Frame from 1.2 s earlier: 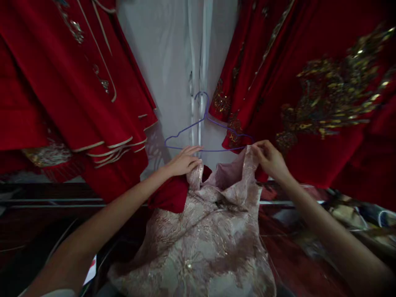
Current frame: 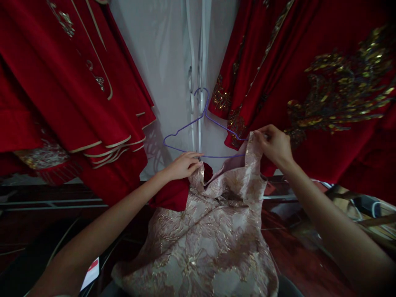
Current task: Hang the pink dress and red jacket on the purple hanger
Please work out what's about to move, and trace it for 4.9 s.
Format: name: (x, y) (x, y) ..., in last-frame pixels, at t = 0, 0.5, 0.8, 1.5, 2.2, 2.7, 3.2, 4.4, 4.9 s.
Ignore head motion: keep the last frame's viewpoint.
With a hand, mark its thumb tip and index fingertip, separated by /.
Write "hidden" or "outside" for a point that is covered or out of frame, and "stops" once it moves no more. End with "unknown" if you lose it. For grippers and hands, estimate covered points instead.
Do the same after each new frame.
pink brocade dress: (205, 233) (206, 230) (212, 224) (210, 225) (210, 224) (206, 228) (210, 221) stops
short red jacket with pearl clasps: (173, 196) (173, 196) (173, 196) (173, 196) (173, 196) (173, 196) (173, 190) (185, 157) (188, 151)
left hand: (201, 166)/(202, 169) (194, 155)/(199, 158) (170, 149)/(170, 150) (166, 152)/(164, 158) (163, 153)/(163, 159) (178, 143)/(180, 139) (168, 182)/(163, 176) (192, 128)/(191, 133) (200, 116)/(205, 127)
right hand: (260, 132)/(260, 133) (235, 134)/(234, 137) (245, 123)/(248, 134) (247, 121)/(246, 129) (247, 121)/(247, 129) (245, 123)/(245, 130) (245, 123)/(245, 133) (233, 129)/(238, 130) unknown

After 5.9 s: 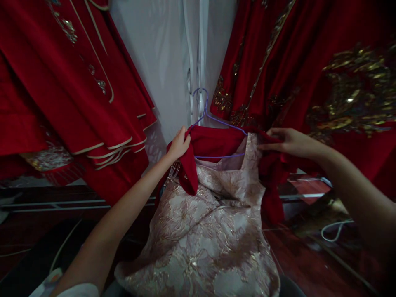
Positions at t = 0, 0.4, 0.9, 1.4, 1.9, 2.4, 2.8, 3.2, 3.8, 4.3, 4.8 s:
pink brocade dress: (205, 231) (205, 236) (208, 245) stops
short red jacket with pearl clasps: (213, 147) (209, 148) (208, 160) (209, 163) (211, 161) (211, 160) (212, 160) (212, 162) (212, 161) (210, 167) (212, 167)
left hand: (190, 134)/(190, 135) (190, 141)/(190, 145) (204, 156)/(202, 157) (202, 162)/(199, 155) (205, 161)/(204, 160) (209, 161)/(207, 158) (210, 160)/(209, 158) (209, 163)/(207, 158) (245, 186)/(242, 178) (237, 204)/(231, 226) (202, 186)/(204, 204)

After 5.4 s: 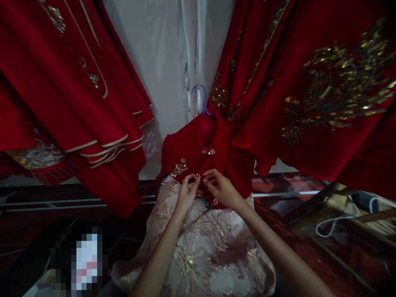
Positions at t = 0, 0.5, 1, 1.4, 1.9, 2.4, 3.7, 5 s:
left hand: (201, 180)/(197, 176) (188, 174)/(187, 170) (188, 170)/(184, 165) (187, 169)/(187, 163) (187, 171)/(187, 163) (186, 167)/(187, 163) (211, 192)/(211, 191) (190, 182)/(189, 179)
right hand: (204, 180)/(203, 177) (202, 180)/(201, 178) (199, 173)/(202, 172) (194, 170)/(197, 169) (192, 167)/(195, 167) (190, 165)/(192, 166) (211, 191)/(208, 184) (194, 179)/(193, 178)

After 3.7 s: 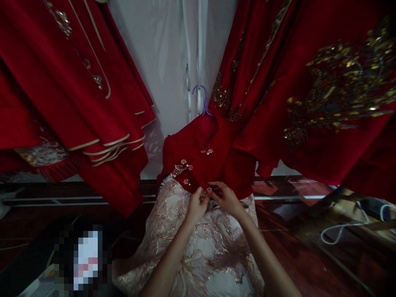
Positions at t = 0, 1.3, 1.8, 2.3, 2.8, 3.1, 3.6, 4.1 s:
left hand: (211, 193)/(210, 192) (189, 182)/(189, 180) (190, 183)/(189, 180) (188, 185)/(188, 182) (192, 194)/(191, 191) (195, 197)/(195, 194) (199, 200)/(199, 194) (200, 202)/(198, 201)
right hand: (210, 191)/(208, 185) (193, 180)/(193, 178) (193, 181)/(192, 179) (192, 181)/(190, 180) (196, 190)/(194, 189) (199, 193)/(197, 191) (205, 194)/(201, 190) (221, 206)/(212, 200)

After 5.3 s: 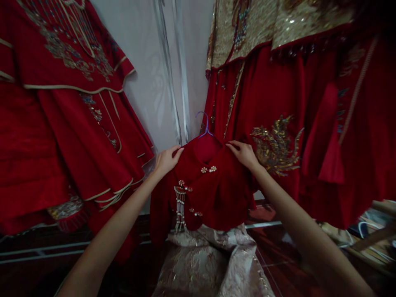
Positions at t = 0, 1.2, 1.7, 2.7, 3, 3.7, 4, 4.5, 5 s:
short red jacket with pearl clasps: (205, 188) (195, 18) (193, 38) (187, 4) (178, 31) (184, 18) outside outside outside
purple hanger: (207, 130) outside outside outside outside outside outside outside outside
left hand: (182, 151)/(181, 151) outside outside outside outside/(138, 6) outside outside outside outside
right hand: (227, 146)/(225, 144) outside outside outside outside outside outside outside outside

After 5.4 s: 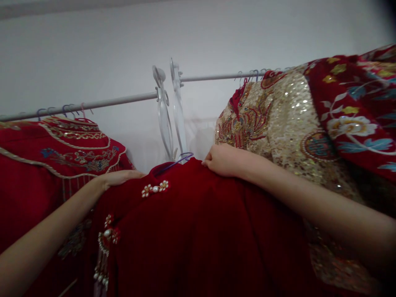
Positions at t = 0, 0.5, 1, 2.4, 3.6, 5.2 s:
short red jacket with pearl clasps: (195, 231) (191, 258) (191, 275) outside outside outside
purple hanger: (179, 161) (191, 176) (186, 186) (206, 187) (216, 190) (202, 192)
left hand: (146, 181)/(153, 185) (159, 203)/(166, 208) (154, 222)/(160, 228) (155, 248)/(146, 270) (156, 246)/(149, 262) unknown
right hand: (202, 163)/(207, 169) (213, 189)/(209, 191) (209, 207)/(202, 208) (215, 230)/(221, 232) (214, 227)/(218, 229) unknown

